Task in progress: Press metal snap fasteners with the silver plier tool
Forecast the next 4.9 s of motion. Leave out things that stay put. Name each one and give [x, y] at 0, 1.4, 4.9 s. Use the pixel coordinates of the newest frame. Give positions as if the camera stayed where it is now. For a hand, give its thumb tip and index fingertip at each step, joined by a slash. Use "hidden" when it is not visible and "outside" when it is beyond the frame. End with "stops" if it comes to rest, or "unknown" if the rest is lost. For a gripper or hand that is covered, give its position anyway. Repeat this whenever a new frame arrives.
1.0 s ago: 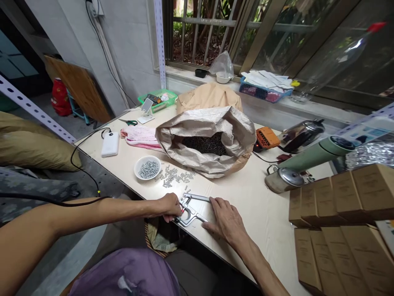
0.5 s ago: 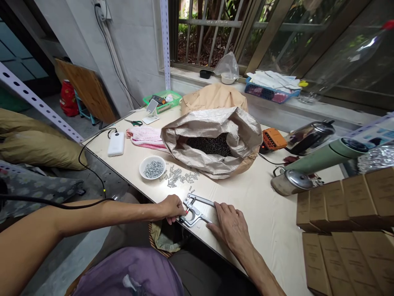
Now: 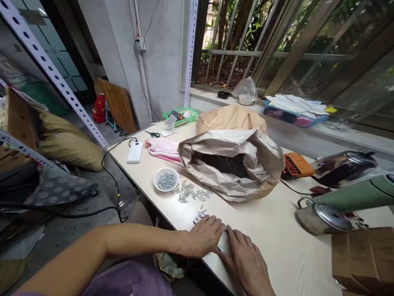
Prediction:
silver plier tool: [217, 240] [206, 239] hidden
left hand: [222, 254]/[224, 227] [208, 230]/[210, 211] [171, 185]/[172, 188]
right hand: [223, 247]/[225, 228] [224, 251]/[226, 236] unknown

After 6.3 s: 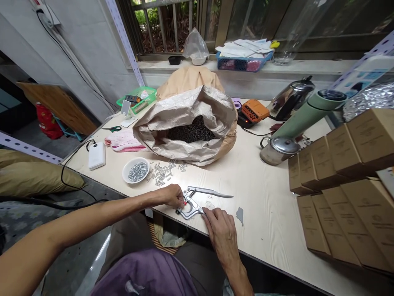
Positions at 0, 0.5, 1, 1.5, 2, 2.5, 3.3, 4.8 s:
silver plier tool: [196, 203] [195, 206] [195, 208] [196, 209] [196, 210] [197, 211] [208, 215] [188, 200]
small metal fastener: [185, 202] [184, 205] [184, 209] [184, 210] [184, 210] hidden hidden hidden
left hand: [183, 208]/[178, 208] [183, 211]/[178, 212] [182, 214]/[178, 216] [183, 213]/[180, 216] [184, 214]/[179, 215] [187, 209]/[184, 207] [202, 220]/[210, 207] [169, 186]/[171, 189]
right hand: [206, 214]/[203, 209] [205, 212]/[203, 203] [215, 195]/[209, 194] [207, 205]/[207, 192] [210, 221]/[212, 196] [212, 222]/[215, 210] [217, 225]/[218, 210] [198, 208]/[198, 209]

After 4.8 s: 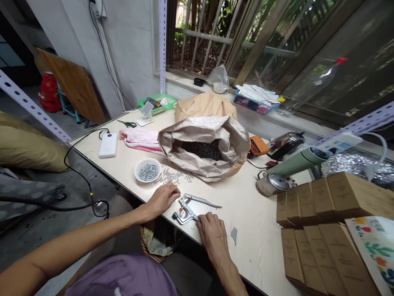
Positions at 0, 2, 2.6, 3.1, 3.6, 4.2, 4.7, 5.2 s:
small metal fastener: hidden hidden [179, 200] [182, 212] [181, 210] [181, 212] [180, 213] [178, 214]
left hand: [178, 193]/[179, 196] [151, 165]/[151, 168] [177, 198]/[176, 200] [182, 211]/[180, 213] [178, 212]/[177, 216] [179, 214]/[177, 217] [179, 214]/[177, 217] [176, 215]/[175, 218]

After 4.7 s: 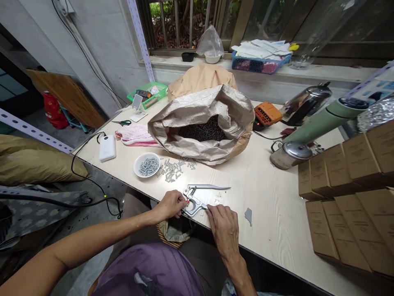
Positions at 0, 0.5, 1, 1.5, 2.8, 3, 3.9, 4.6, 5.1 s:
silver plier tool: [198, 201] [197, 201] [198, 201] [199, 201] [207, 208] [205, 209] [194, 194] hidden hidden
left hand: [186, 203]/[184, 206] [183, 204]/[183, 208] [188, 205]/[184, 208] [187, 203]/[184, 208] [203, 211]/[206, 203] [203, 210]/[202, 207] [175, 182]/[177, 188] [166, 169]/[169, 173] [147, 163]/[149, 167]
right hand: [210, 209]/[208, 208] [209, 210]/[207, 207] [209, 210]/[206, 206] [209, 213]/[214, 185] [217, 213]/[215, 205] [218, 214]/[213, 215] [205, 203]/[202, 201] unknown

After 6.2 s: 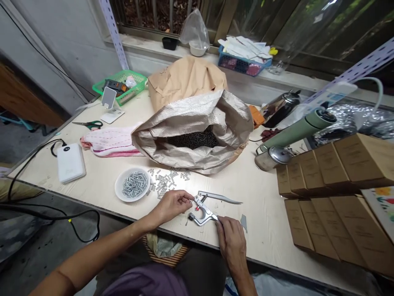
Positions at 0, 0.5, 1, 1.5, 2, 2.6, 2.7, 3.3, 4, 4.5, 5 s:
small metal fastener: [193, 199] [194, 209] [193, 212] [194, 210] [193, 211] [198, 215] [200, 216] [193, 214] stops
left hand: [193, 204]/[194, 200] [195, 212]/[193, 208] [194, 213]/[191, 210] [192, 213]/[191, 210] [191, 216]/[191, 205] [205, 222]/[194, 212] [205, 222]/[196, 214] [194, 215]/[190, 217] [197, 218]/[188, 220] [193, 216]/[188, 217] [196, 218]/[189, 218]
right hand: [218, 223]/[215, 217] [216, 223]/[213, 214] [215, 223]/[214, 216] [212, 226]/[213, 215] [206, 220]/[197, 211] [200, 216]/[197, 214] [202, 215]/[199, 215] [217, 225]/[213, 214] [223, 229]/[217, 219] stops

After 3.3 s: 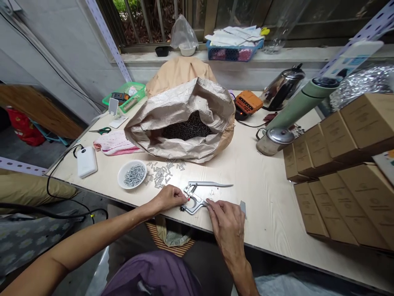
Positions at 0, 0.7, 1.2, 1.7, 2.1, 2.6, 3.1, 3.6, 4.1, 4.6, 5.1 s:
left hand: [188, 200]/[185, 203] [191, 202]/[184, 205] [188, 201]/[183, 203] [190, 203]/[184, 204] [188, 203]/[184, 203] [189, 205]/[184, 205] [190, 206]/[186, 206] [187, 192]/[184, 194] [184, 194]/[183, 195] [188, 194]/[186, 194] [188, 215]/[194, 216]
right hand: [210, 207]/[207, 198] [217, 212]/[212, 204] [217, 212]/[212, 204] [217, 212]/[213, 204] [218, 212]/[213, 204] [217, 211]/[213, 206] [217, 210]/[213, 202] [215, 207]/[214, 201] [215, 201]/[214, 200] [213, 208]/[211, 204] [228, 190]/[219, 186]

